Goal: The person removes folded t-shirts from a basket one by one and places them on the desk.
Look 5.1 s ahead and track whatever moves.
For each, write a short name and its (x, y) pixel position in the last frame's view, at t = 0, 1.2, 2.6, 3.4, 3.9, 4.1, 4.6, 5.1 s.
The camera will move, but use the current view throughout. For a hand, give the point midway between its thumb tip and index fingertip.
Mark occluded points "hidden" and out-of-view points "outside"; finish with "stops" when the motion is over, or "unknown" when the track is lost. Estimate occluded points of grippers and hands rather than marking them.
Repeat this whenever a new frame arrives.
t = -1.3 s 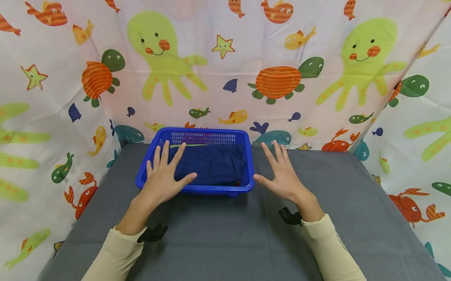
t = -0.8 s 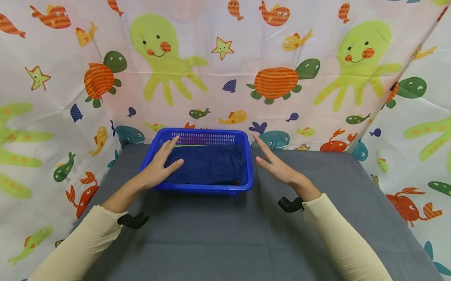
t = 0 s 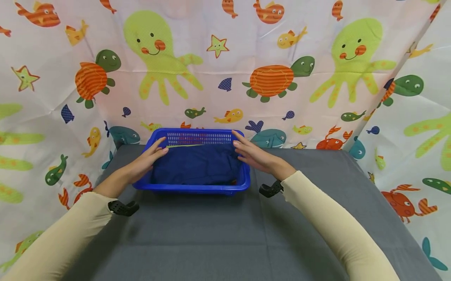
navy blue folded t-shirt: (197, 165) (194, 164) (193, 162) (192, 167) (192, 165) (193, 161) (198, 153) (211, 149)
left hand: (170, 142) (166, 141) (173, 153) (173, 162) (170, 159) (168, 155) (170, 145) (182, 140)
right hand: (235, 136) (228, 142) (220, 150) (219, 158) (222, 154) (224, 150) (231, 138) (246, 134)

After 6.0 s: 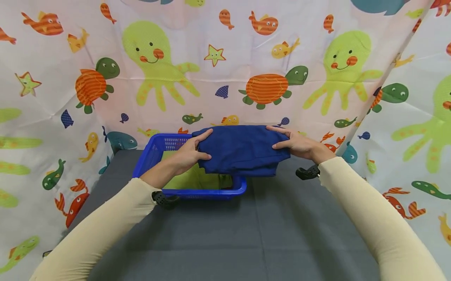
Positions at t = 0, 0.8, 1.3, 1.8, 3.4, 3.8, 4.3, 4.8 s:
navy blue folded t-shirt: (242, 150) (270, 150) (281, 153) (288, 155) (298, 176) stops
left hand: (214, 142) (245, 142) (256, 145) (266, 150) (275, 168) (277, 167) (274, 165) (272, 160)
right hand: (270, 137) (295, 140) (303, 141) (310, 144) (323, 163) (325, 164) (325, 170) (327, 164)

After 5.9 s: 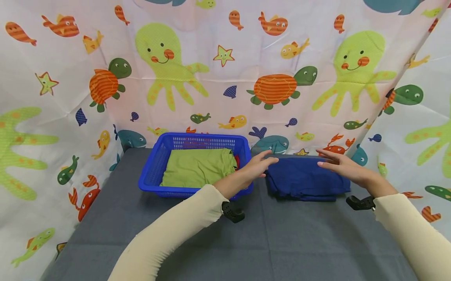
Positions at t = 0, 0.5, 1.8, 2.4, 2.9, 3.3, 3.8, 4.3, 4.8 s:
left hand: (277, 154) (261, 157) (187, 150) (177, 148) (174, 149) (173, 147) (178, 148) (183, 149) (186, 154)
right hand: (317, 156) (301, 159) (252, 153) (231, 149) (227, 152) (228, 151) (226, 152) (222, 153) (219, 158)

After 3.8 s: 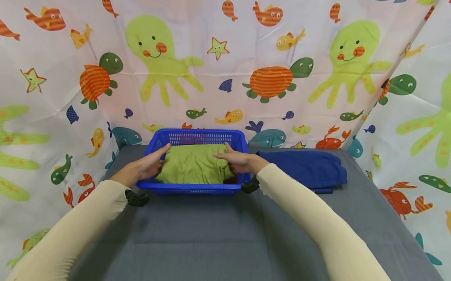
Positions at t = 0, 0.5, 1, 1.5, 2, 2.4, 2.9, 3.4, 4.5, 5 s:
lime green folded t-shirt: (195, 164) (195, 164) (193, 165) (195, 165) (195, 165) (196, 162) (195, 150) (199, 143) (227, 146) (242, 148)
left hand: (174, 145) (179, 146) (182, 151) (183, 158) (180, 157) (178, 153) (176, 140) (178, 132) (201, 135) (215, 137)
right hand: (222, 148) (219, 149) (215, 153) (215, 158) (216, 156) (218, 151) (221, 138) (226, 130) (254, 130) (266, 133)

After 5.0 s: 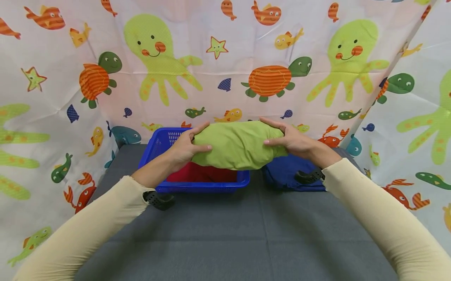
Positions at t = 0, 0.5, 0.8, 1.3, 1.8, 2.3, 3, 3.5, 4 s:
lime green folded t-shirt: (238, 144) (254, 146) (264, 151) (288, 159) (308, 166) (325, 182) (344, 205) (341, 211) (336, 211)
left hand: (213, 135) (228, 137) (238, 140) (260, 147) (280, 155) (297, 171) (314, 194) (314, 205) (310, 210)
right hand: (263, 131) (279, 132) (288, 136) (310, 144) (332, 152) (348, 165) (365, 188) (362, 197) unknown

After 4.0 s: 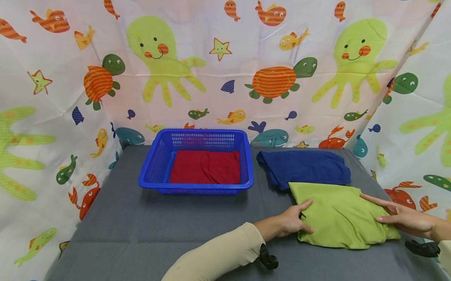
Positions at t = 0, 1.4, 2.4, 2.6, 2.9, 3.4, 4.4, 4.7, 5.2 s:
left hand: (315, 213) (298, 206) (276, 200) (273, 198) (264, 191) (242, 173) (194, 157) (183, 153) (180, 159)

